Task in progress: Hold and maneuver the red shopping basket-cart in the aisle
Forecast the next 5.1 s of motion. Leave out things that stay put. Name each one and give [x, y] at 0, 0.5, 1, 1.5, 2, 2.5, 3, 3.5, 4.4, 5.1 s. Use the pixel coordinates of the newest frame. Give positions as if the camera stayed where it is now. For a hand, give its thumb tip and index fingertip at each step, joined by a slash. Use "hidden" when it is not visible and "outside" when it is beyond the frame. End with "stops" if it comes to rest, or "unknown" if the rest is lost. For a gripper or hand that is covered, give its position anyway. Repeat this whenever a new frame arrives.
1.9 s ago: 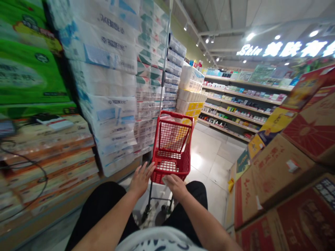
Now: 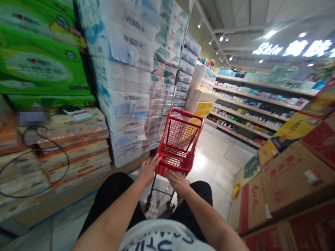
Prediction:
crumpled beige cleaning cloth: [170, 173] [163, 171] [160, 170] [165, 173] [166, 175] [166, 174] [168, 175] [172, 175] [181, 179] [183, 177]
right hand: [171, 183]/[166, 177] [165, 178]/[160, 173] [162, 178]/[158, 173] [163, 180]/[162, 178] [164, 182]/[164, 181] [162, 181]/[163, 180] [164, 182]/[165, 182] [169, 182]/[169, 181] [180, 184]/[177, 180] [187, 182]/[183, 179]

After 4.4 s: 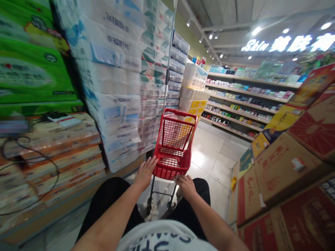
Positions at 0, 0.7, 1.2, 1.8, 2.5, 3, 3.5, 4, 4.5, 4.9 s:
red shopping basket-cart: [174, 146] [174, 146] [175, 145] [169, 148] [167, 148] [168, 146] [167, 144] [171, 141] stops
crumpled beige cleaning cloth: [177, 178] [179, 176] [184, 177] [176, 179] [168, 181] [168, 177] [168, 175] [173, 172] [170, 176] [167, 175]
left hand: [147, 172]/[158, 160] [152, 171]/[160, 160] [163, 170]/[169, 163] [148, 169]/[150, 161] [146, 168]/[148, 160] [163, 168]/[165, 167] [161, 166]/[164, 165] [163, 162]/[166, 161] [163, 163]/[165, 162] [163, 164]/[165, 164]
right hand: [177, 183]/[174, 179] [183, 180]/[179, 178] [188, 179]/[186, 175] [178, 181]/[174, 178] [170, 183]/[166, 177] [169, 179]/[169, 172] [170, 178]/[169, 173] [174, 172]/[174, 170] [172, 176]/[172, 174] [169, 175]/[169, 174]

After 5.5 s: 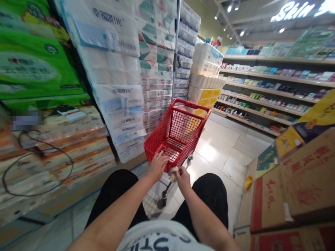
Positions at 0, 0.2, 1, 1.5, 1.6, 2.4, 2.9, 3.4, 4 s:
red shopping basket-cart: [175, 136] [176, 136] [176, 137] [175, 138] [175, 137] [174, 144] [173, 144] [173, 139] [176, 138]
crumpled beige cleaning cloth: [174, 173] [173, 175] [175, 172] [176, 165] [175, 163] [184, 164] [185, 164] [165, 169] [165, 166]
left hand: [166, 162]/[170, 160] [166, 162]/[170, 161] [167, 162]/[171, 160] [167, 164]/[173, 161] [166, 164]/[172, 161] [175, 165]/[171, 171] [174, 167]/[173, 164] [165, 154]/[168, 153] [165, 150]/[167, 154]
right hand: [176, 171]/[177, 171] [176, 172]/[177, 173] [178, 169]/[177, 169] [182, 169]/[180, 161] [180, 169]/[176, 159] [187, 169]/[186, 157] [182, 166]/[190, 157] [169, 171]/[166, 166] [165, 171]/[163, 166]

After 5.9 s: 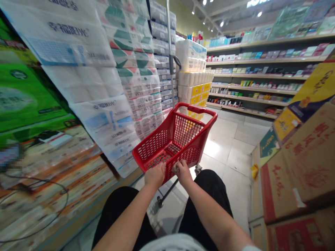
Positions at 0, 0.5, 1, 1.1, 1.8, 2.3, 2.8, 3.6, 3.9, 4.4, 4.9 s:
crumpled beige cleaning cloth: [175, 169] [178, 166] [180, 168] [182, 166] [186, 170] [192, 166] [195, 167] [190, 165] [188, 166] [182, 169] [178, 172]
left hand: [165, 165]/[162, 169] [161, 167]/[159, 170] [157, 168]/[155, 171] stops
right hand: [178, 168]/[175, 167] [181, 167]/[177, 162] [183, 167]/[181, 162] [185, 166]/[182, 161] [188, 169]/[185, 164] [195, 167]/[195, 162] [199, 166]/[199, 164] [193, 166]/[190, 160] [189, 167]/[186, 163] [185, 169]/[181, 164] unknown

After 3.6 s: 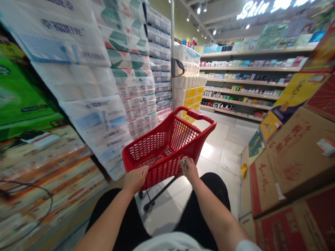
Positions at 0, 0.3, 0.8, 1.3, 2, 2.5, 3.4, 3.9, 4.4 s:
crumpled beige cleaning cloth: [183, 165] [181, 165] [175, 168] [171, 171] [164, 175] [156, 182] [176, 160] [193, 154] [184, 157]
right hand: [186, 165]/[183, 159] [182, 166]/[179, 162] [178, 167]/[174, 164] unknown

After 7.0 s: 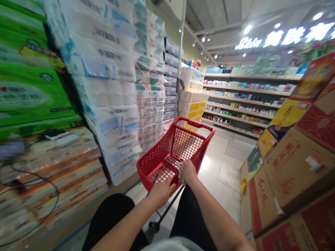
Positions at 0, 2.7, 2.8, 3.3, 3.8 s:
red shopping basket-cart: [173, 155] hidden [166, 155] stops
crumpled beige cleaning cloth: [181, 170] [177, 132] [177, 132] [179, 131] [170, 132]
right hand: [180, 165]/[180, 168] [179, 133]/[177, 132] [179, 134]/[177, 131] [180, 132]/[178, 130] [173, 134]/[170, 129]

